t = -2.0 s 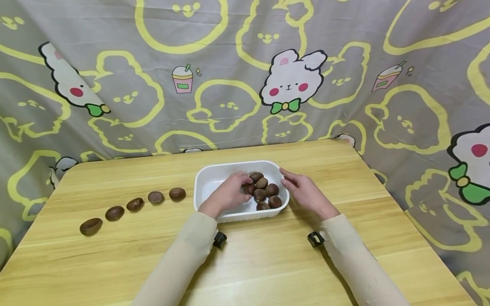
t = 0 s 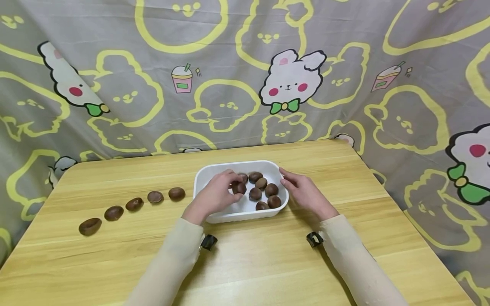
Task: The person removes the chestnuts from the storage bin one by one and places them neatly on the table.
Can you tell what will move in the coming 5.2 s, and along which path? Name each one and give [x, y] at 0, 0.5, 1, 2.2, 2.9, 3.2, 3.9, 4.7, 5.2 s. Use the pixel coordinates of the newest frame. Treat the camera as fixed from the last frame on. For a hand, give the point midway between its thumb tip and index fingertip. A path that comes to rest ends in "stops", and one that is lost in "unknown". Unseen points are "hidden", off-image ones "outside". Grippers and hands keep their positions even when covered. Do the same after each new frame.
brown chestnut: [239, 188] [204, 185] [173, 196] [174, 212] stops
left hand: [243, 190] [207, 187] [175, 197] [176, 214] [195, 194] [222, 194] [258, 193] [259, 197] [259, 197]

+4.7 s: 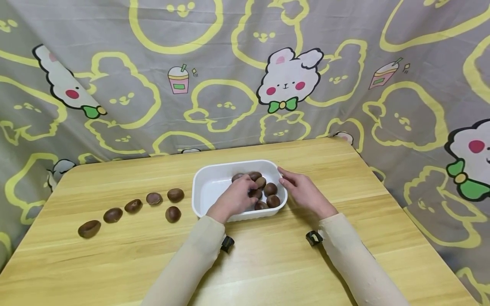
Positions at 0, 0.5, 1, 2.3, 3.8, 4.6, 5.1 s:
brown chestnut: [256, 195] [255, 195] [249, 193] [197, 187] [151, 218] stops
left hand: [258, 197] [257, 197] [251, 195] [199, 192] [150, 219] [152, 216] [164, 197]

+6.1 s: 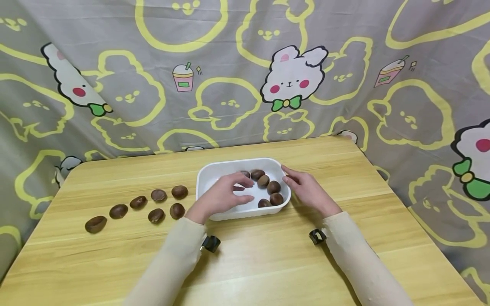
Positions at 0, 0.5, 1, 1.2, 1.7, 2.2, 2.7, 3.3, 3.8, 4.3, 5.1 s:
brown chestnut: [264, 203] [264, 203] [265, 203] [265, 203] [264, 203] [261, 201] [251, 195] [216, 184] [179, 190] [144, 206] [136, 224]
left hand: [254, 194] [266, 203] [266, 205] [266, 206] [265, 206] [263, 205] [254, 196] [219, 186] [178, 190] [144, 206] [135, 222]

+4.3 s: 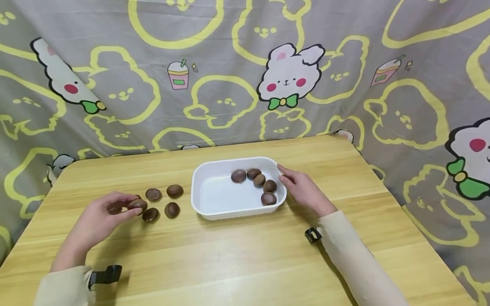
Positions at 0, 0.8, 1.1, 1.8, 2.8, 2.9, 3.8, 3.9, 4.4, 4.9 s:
brown chestnut: [138, 206] [130, 223] stops
left hand: [138, 205] [129, 222] [131, 219] [135, 201] [232, 175] [234, 175] [243, 180] [242, 180] [240, 182] [242, 186]

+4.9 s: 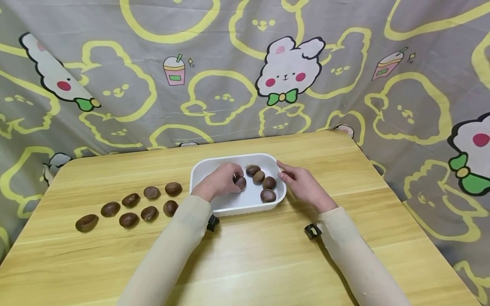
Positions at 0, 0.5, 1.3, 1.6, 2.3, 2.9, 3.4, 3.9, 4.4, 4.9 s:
brown chestnut: [240, 183] [227, 183] [171, 190] [139, 204] [89, 229] [98, 233] stops
left hand: [241, 184] [229, 186] [171, 193] [142, 205] [93, 230] [98, 233] [99, 234] [113, 205] [185, 185] [245, 191]

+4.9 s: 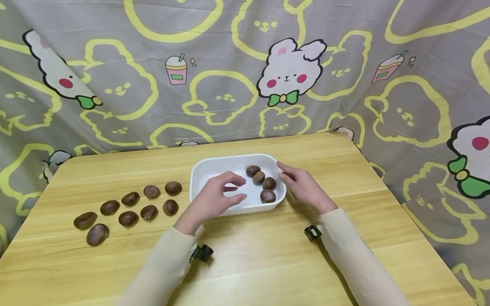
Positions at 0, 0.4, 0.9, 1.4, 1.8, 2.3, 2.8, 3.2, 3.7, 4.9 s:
brown chestnut: [268, 196] [268, 196] [268, 196] [269, 198] [268, 199] [264, 196] [241, 186] [207, 187] [157, 202] [110, 249]
left hand: [246, 191] [263, 192] [270, 195] [271, 199] [270, 200] [266, 196] [243, 186] [207, 187] [157, 201] [107, 248]

